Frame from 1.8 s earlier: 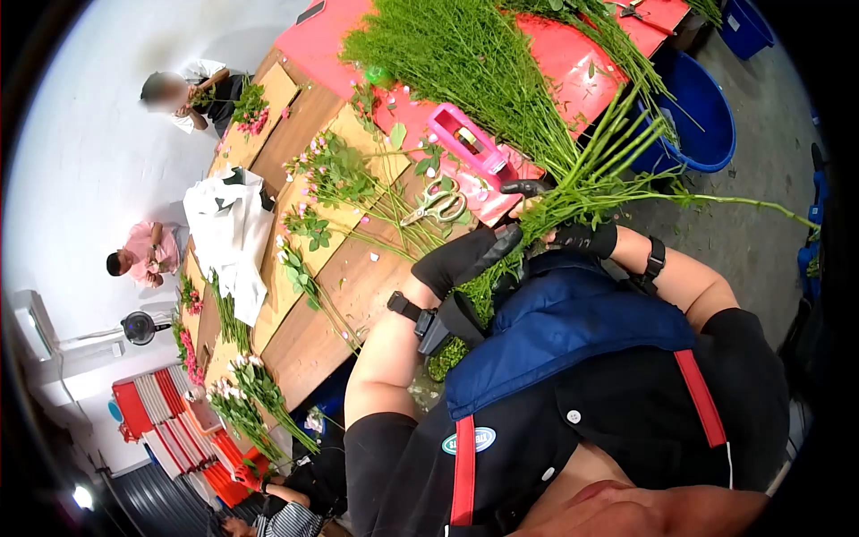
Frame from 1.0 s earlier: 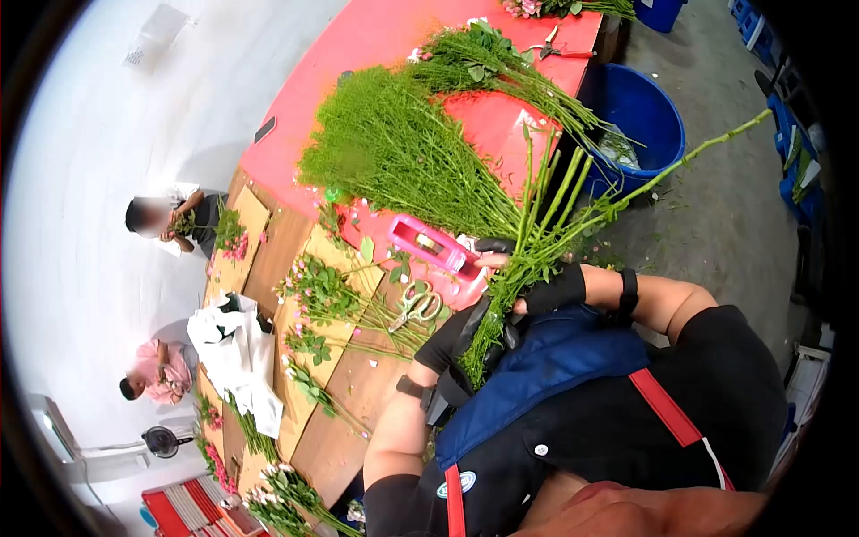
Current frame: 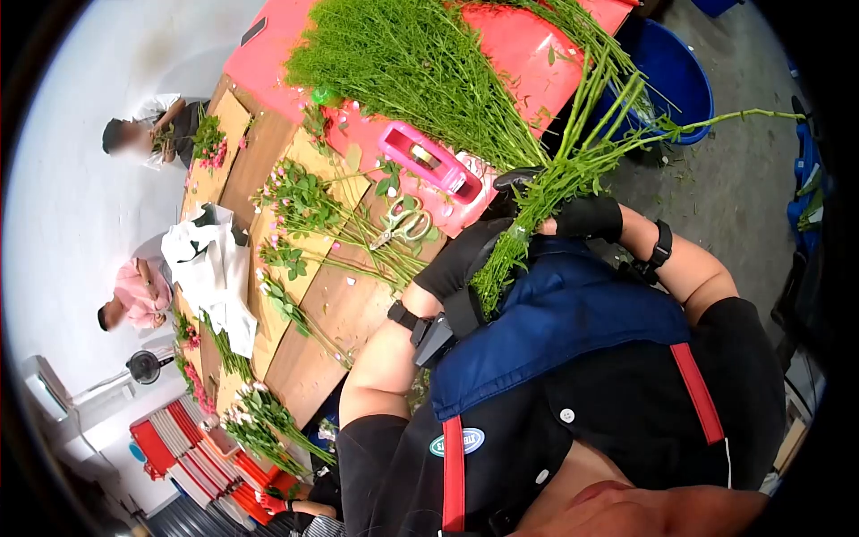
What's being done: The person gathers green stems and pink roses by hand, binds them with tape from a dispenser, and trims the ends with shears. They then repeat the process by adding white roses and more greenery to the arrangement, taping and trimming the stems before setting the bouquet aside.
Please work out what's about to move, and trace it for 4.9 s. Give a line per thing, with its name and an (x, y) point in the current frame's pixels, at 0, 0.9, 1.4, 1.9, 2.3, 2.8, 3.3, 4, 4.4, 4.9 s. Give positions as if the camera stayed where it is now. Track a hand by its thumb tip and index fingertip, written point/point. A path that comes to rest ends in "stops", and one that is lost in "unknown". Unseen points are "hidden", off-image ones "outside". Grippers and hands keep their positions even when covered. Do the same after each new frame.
bouquet of roses and greenery: (523, 226) (521, 230) (504, 109) outside outside outside stops
bouquet of roses and greenery: hidden hidden hidden hidden hidden hidden hidden (321, 157) (250, 195) (393, 98)
left hand: (512, 246)/(524, 227) (532, 256)/(531, 230) (552, 142)/(535, 119) (556, 55)/(545, 23) (505, 124)/(483, 98) (456, 124)/(462, 133) (438, 187)/(443, 186) (339, 165)/(350, 139) (292, 201)/(289, 172) (418, 107)/(429, 92)
right hand: (531, 232)/(514, 211) (534, 243)/(535, 242) (623, 141)/(625, 92) (585, 35)/outside (612, 4)/outside (508, 126)/(524, 119) (491, 90)/(490, 100) (518, 107)/(519, 111) (498, 123)/(505, 119) (526, 118)/(539, 117)

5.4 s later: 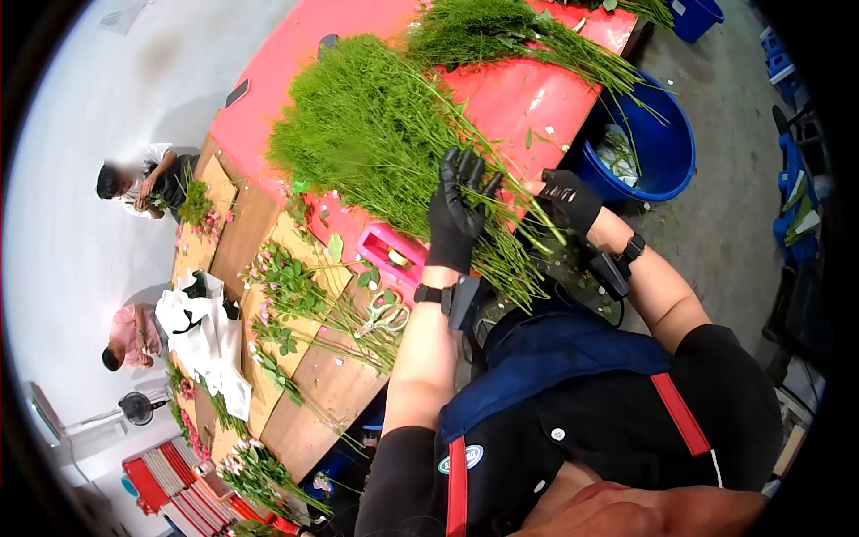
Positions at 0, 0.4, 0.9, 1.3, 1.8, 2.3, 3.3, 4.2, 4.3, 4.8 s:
bouquet of roses and greenery: (416, 181) (400, 197) (370, 192) (357, 214) (340, 243) (354, 234) (342, 244) (379, 220) (383, 221) (391, 234)
left hand: (443, 167)/(454, 150) (414, 190)/(424, 177) (389, 205)/(397, 190) (371, 225)/(380, 201) (366, 253)/(375, 225) (380, 244)/(390, 219) (378, 259)/(384, 236) (410, 233)/(422, 213) (414, 234)/(424, 215) (427, 259)/(442, 237)
right hand: (529, 185)/(541, 194) (529, 178)/(535, 169) (540, 145)/(540, 149) (554, 145)/(558, 141) (500, 210)/(507, 203) (534, 170)/(537, 180) (539, 148)/(542, 148) (490, 179)/(497, 180) (509, 161)/(509, 165) (591, 279)/(586, 274)

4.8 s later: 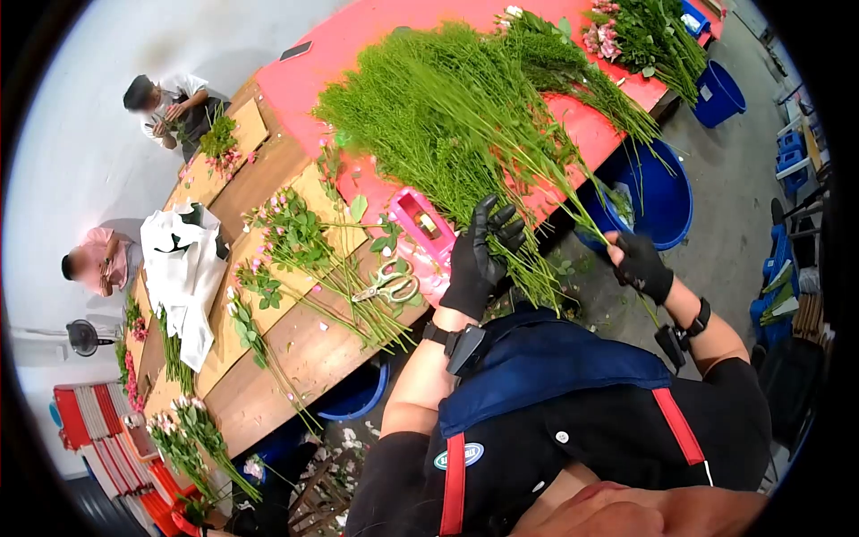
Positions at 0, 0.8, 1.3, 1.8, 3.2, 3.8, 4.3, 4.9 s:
bouquet of roses and greenery: (450, 181) (419, 311) (448, 381) (361, 432) (265, 346) (258, 335) (252, 334) (226, 358)
left hand: (479, 209)/(492, 198) (435, 334)/(442, 334) (472, 415)/(487, 390) (379, 453)/(386, 425) (276, 342)/(280, 328) (275, 345)/(277, 329) (275, 342)/(279, 328) (236, 353)/(247, 340)
right hand: (613, 257)/(607, 256) (518, 393)/(513, 377) (487, 437)/(484, 424) (439, 464)/(454, 456) (314, 368)/(318, 364) (298, 346)/(303, 343) (292, 354)/(302, 350) (295, 292)/(303, 289)

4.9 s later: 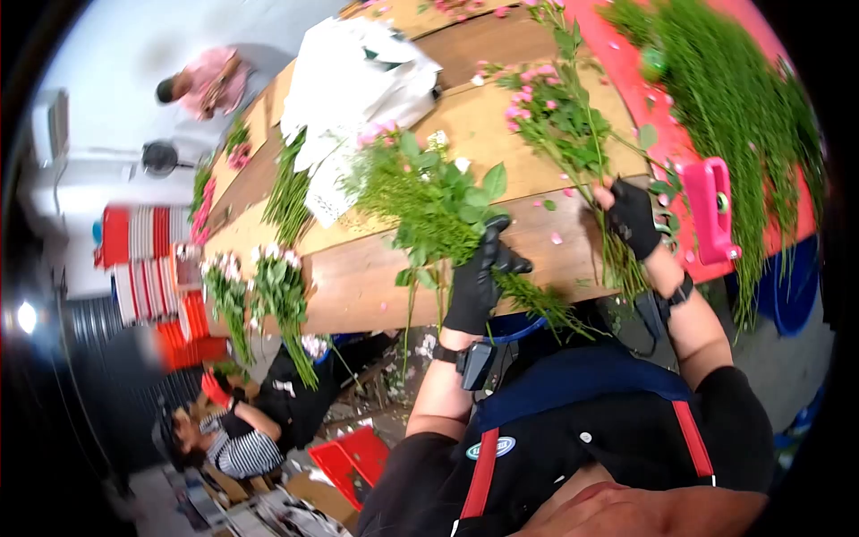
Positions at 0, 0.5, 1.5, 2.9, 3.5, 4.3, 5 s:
bouquet of roses and greenery: (456, 235) (404, 299) (391, 352) (406, 341) (405, 322) (474, 289) (684, 242)
left hand: (488, 235)/(507, 222) (435, 303)/(442, 283) (404, 349)/(413, 342) (418, 356)/(432, 339) (421, 327)/(434, 321) (495, 313)/(514, 301) (711, 279)/(712, 263)
right hand: (596, 192)/(599, 193) (483, 333)/(488, 324) (432, 305)/(452, 288) (473, 376)/(451, 363) (503, 264)/(508, 258) (527, 350)/(527, 341) (700, 333)/(712, 298)

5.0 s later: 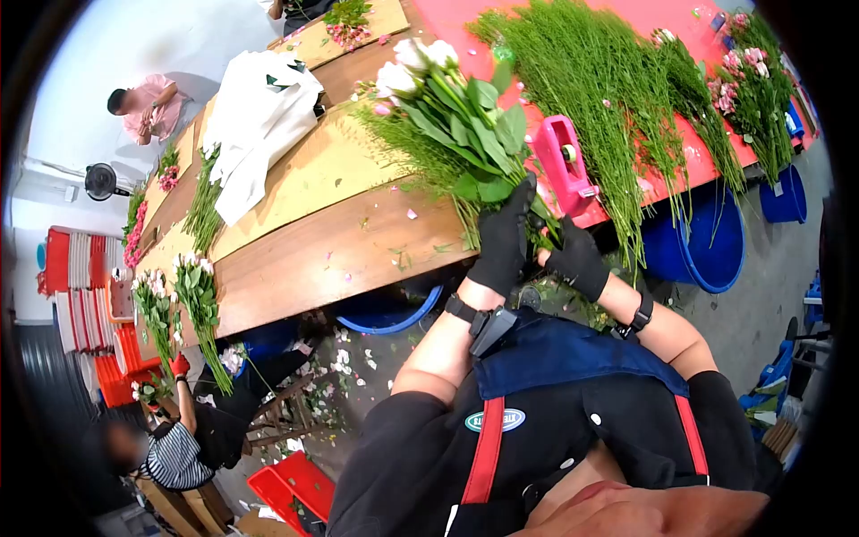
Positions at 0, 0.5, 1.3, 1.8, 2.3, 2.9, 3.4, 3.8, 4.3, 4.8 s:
bouquet of roses and greenery: (490, 168) (533, 172) (606, 230) (615, 222) (591, 229) (584, 231) (552, 289) (559, 276) (688, 111) (708, 101)
left hand: (525, 190)/(530, 182) (567, 239)/(559, 228) (606, 241)/(589, 222) (634, 235)/(622, 237) (615, 239)/(597, 227) (587, 240)/(570, 230) (537, 295)/(542, 293) (552, 292)/(534, 267) (731, 168)/(748, 150) (668, 167)/(670, 140)
right hand: (543, 253)/(548, 219) (579, 227)/(584, 205) (588, 193)/(593, 193) (611, 229)/(607, 211) (598, 232)/(596, 212) (618, 216)/(601, 236) (545, 278)/(538, 267) (574, 299)/(562, 302) (723, 208)/(725, 199) (719, 153)/(731, 143)

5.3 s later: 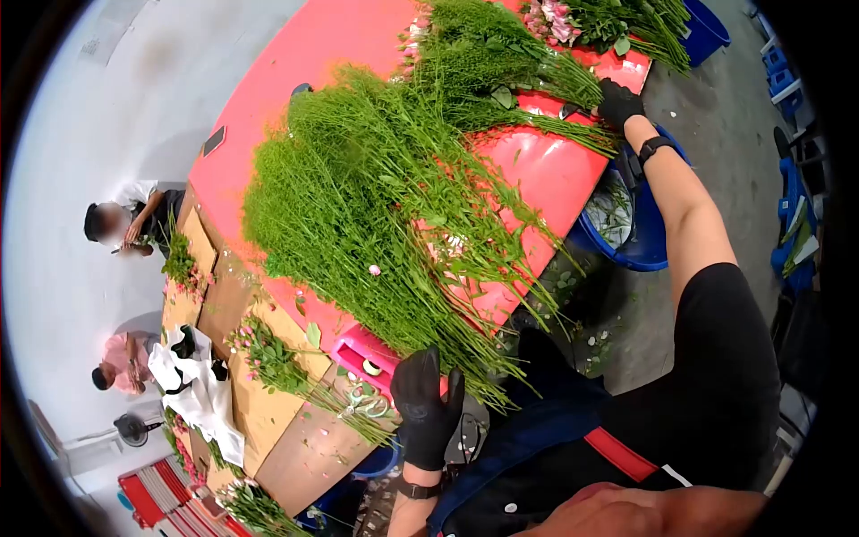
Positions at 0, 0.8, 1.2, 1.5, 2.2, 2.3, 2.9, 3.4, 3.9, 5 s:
bunch of green stems: hidden (472, 220) (452, 250) (410, 341) (289, 342) (341, 320) (369, 297) (378, 418) (348, 445) (348, 456)
leafy green stem: hidden hidden hidden (464, 287) (562, 117) (664, 45) hidden (258, 457) hidden hidden
left hand: (455, 373)/(434, 351) (466, 398)/(456, 382) (460, 428)/(448, 413) (450, 402)/(450, 395) (328, 424)/(333, 429) (368, 398)/(373, 402) (395, 385)/(399, 385) (384, 524)/(376, 488) (374, 482)/(374, 473) (373, 495)/(372, 488)
right hand: (599, 113)/(603, 82) (529, 286)/(546, 283) (526, 346)/(531, 332) (459, 448)/(457, 424) (639, 183)/(640, 187) (773, 173)/(769, 157) unknown

